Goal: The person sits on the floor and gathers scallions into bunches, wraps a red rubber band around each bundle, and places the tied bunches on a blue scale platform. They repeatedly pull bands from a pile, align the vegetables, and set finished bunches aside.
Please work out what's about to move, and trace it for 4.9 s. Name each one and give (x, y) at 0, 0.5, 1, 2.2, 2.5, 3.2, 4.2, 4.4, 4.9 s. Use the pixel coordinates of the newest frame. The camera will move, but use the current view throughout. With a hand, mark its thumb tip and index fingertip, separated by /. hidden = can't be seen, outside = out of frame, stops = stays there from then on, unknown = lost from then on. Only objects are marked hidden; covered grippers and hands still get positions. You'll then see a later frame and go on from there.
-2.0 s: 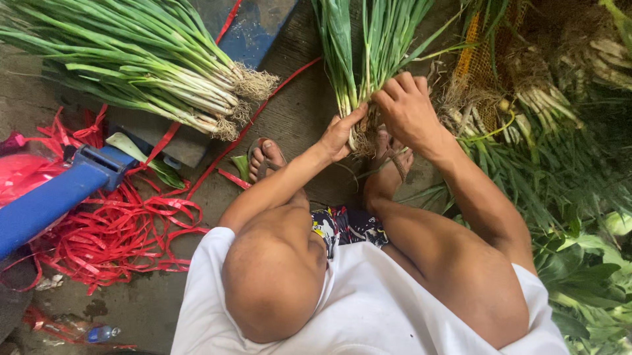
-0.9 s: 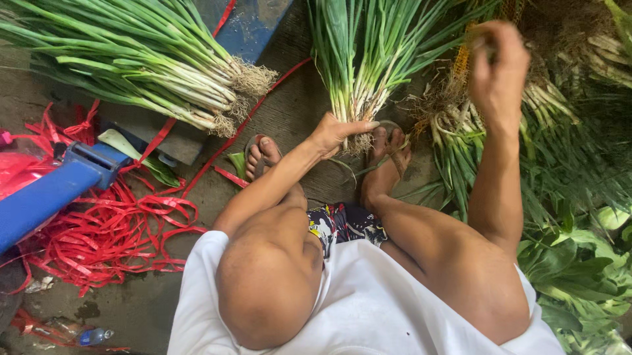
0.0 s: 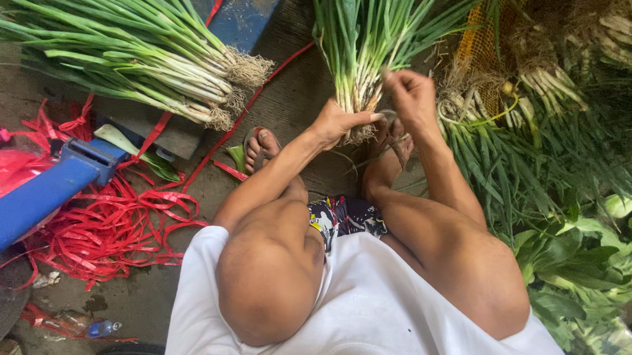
left hand: (375, 120)/(374, 103) (375, 124)/(373, 103) (358, 98)/(366, 93) (365, 99)/(369, 95) (367, 116)/(377, 101) (363, 119)/(369, 106) (370, 123)/(368, 89) (372, 125)/(366, 86) (369, 126)/(369, 91)
right hand: (390, 66)/(391, 86) (378, 109)/(374, 101) (359, 120)/(364, 114) (357, 162)/(355, 159) (391, 95)/(387, 83) (383, 72)/(378, 77) (409, 51)/(408, 60) (473, 31)/(474, 31) (382, 106)/(375, 96)

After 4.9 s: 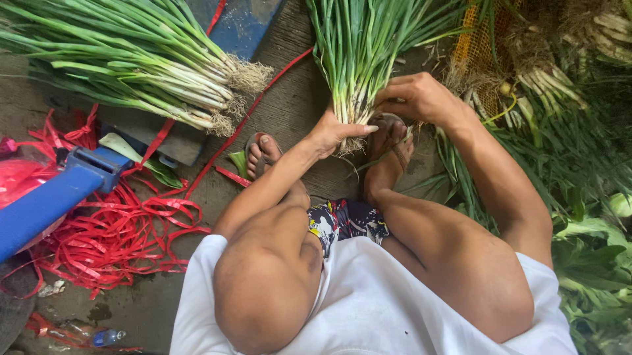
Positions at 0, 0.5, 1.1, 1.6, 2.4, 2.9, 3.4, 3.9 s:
large scallion bunch: (363, 55) (365, 58) (370, 63) (370, 42) (360, 61) (349, 61) (357, 64) (358, 61)
left hand: (369, 130)/(368, 94) (360, 110)/(368, 103) (360, 100)/(369, 96) (369, 109)/(369, 90) (361, 102)/(362, 93) (359, 99)/(360, 90) (352, 96)/(359, 93) (356, 104)/(365, 100)
right hand: (381, 110)/(375, 100) (429, 62)/(410, 81) (373, 112)/(370, 104) (377, 91)/(376, 93) (395, 87)/(421, 84) (380, 95)/(381, 84) (358, 124)/(363, 118) (380, 127)/(396, 124)

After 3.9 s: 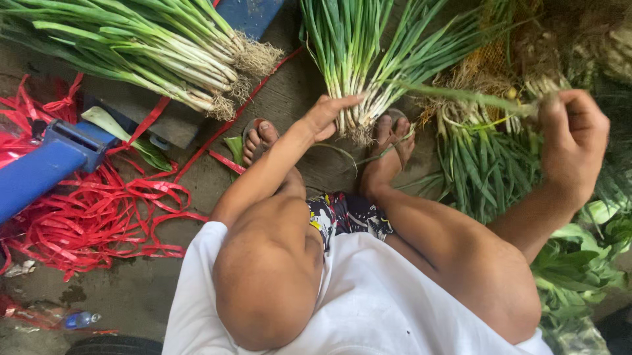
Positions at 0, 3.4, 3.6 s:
large scallion bunch: (365, 54) outside outside
left hand: (360, 98)/(368, 94) outside outside
right hand: (381, 124)/(396, 121) outside (239, 39)/outside

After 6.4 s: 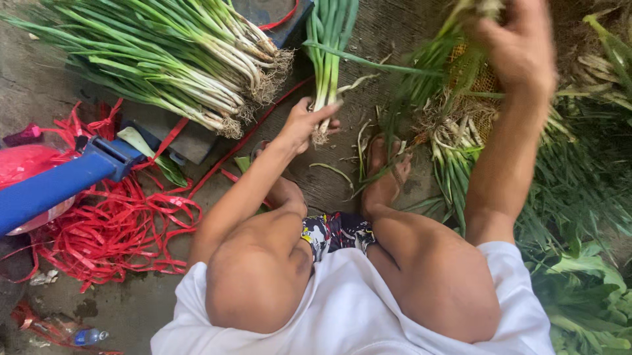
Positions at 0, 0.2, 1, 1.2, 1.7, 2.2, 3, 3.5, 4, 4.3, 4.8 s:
small scallion bunch: (329, 54) (333, 53) (346, 60) (353, 62) (355, 59) (357, 60) (368, 61) (366, 63) (348, 59) (338, 55) (340, 60)
thin scallion bunch: (449, 35) (566, 3) (409, 19) (409, 19) (409, 19) (409, 19) (409, 19) (409, 19) (409, 19) (409, 19) outside
left hand: (338, 104)/(330, 99) (335, 103)/(339, 98) (328, 81)/(349, 86) (337, 83)/(358, 91) (343, 83)/(355, 76) (341, 80)/(357, 76) (362, 81)/(369, 97) (355, 96)/(369, 97) (356, 94)/(362, 89) (348, 93)/(350, 89) (339, 108)/(341, 105)
right hand: (473, 28)/outside (575, 7)/outside (345, 171)/(343, 169) (359, 110)/(363, 115) (363, 129)/(367, 131) (354, 108)/(354, 101) (359, 139)/(360, 134) (393, 113)/(395, 115) (344, 169)/(338, 160) (407, 48)/(422, 35) outside

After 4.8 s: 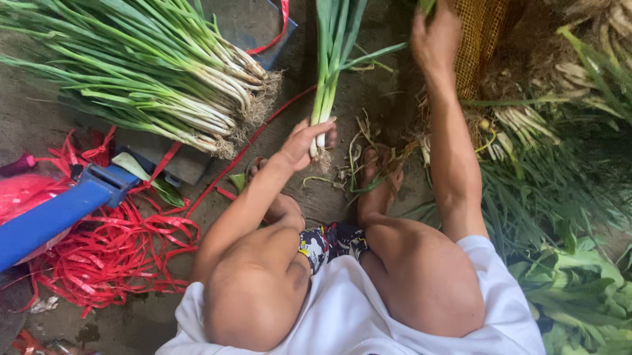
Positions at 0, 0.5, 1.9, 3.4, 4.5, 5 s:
small scallion bunch: (328, 74) (319, 81) (328, 86) (320, 91) (288, 95) (192, 104)
thin scallion bunch: (427, 8) (428, 22) hidden hidden hidden hidden
leafy scallion bunch: hidden hidden hidden (413, 54) (390, 57) (363, 57)
left hand: (329, 121)/(332, 116) (315, 118)/(323, 106) (345, 134)/(352, 129) (332, 129)/(341, 120) (322, 145)/(324, 128) (259, 116)/(251, 110)
right hand: outside (420, 20)/outside (456, 136)/(458, 127) (402, 95)/(438, 64) (412, 97)/(402, 89) (379, 109)/(394, 74)

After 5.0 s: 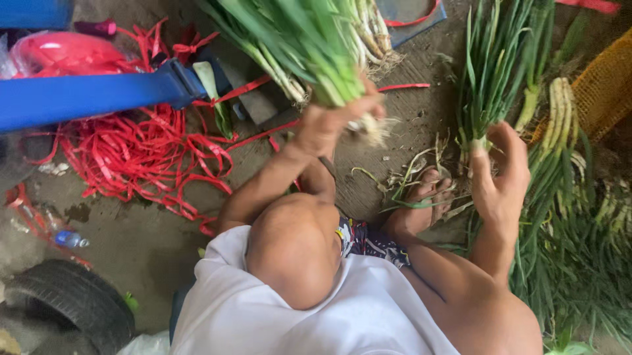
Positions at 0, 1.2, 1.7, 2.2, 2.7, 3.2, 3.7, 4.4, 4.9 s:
small scallion bunch: (321, 64) outside (374, 5) hidden hidden hidden hidden hidden hidden
leafy scallion bunch: (486, 94) (496, 71) (496, 71) (477, 121) (463, 122) (466, 125) (458, 115) (454, 116) (461, 114)
left hand: (370, 104)/(364, 95) outside unknown
right hand: (469, 149)/(500, 123) outside (400, 54)/(428, 14) (452, 170)/(470, 156) (444, 165)/(452, 149) (454, 142)/(465, 127) (408, 172)/(408, 170) (427, 150)/(435, 141) (413, 177)/(416, 175)

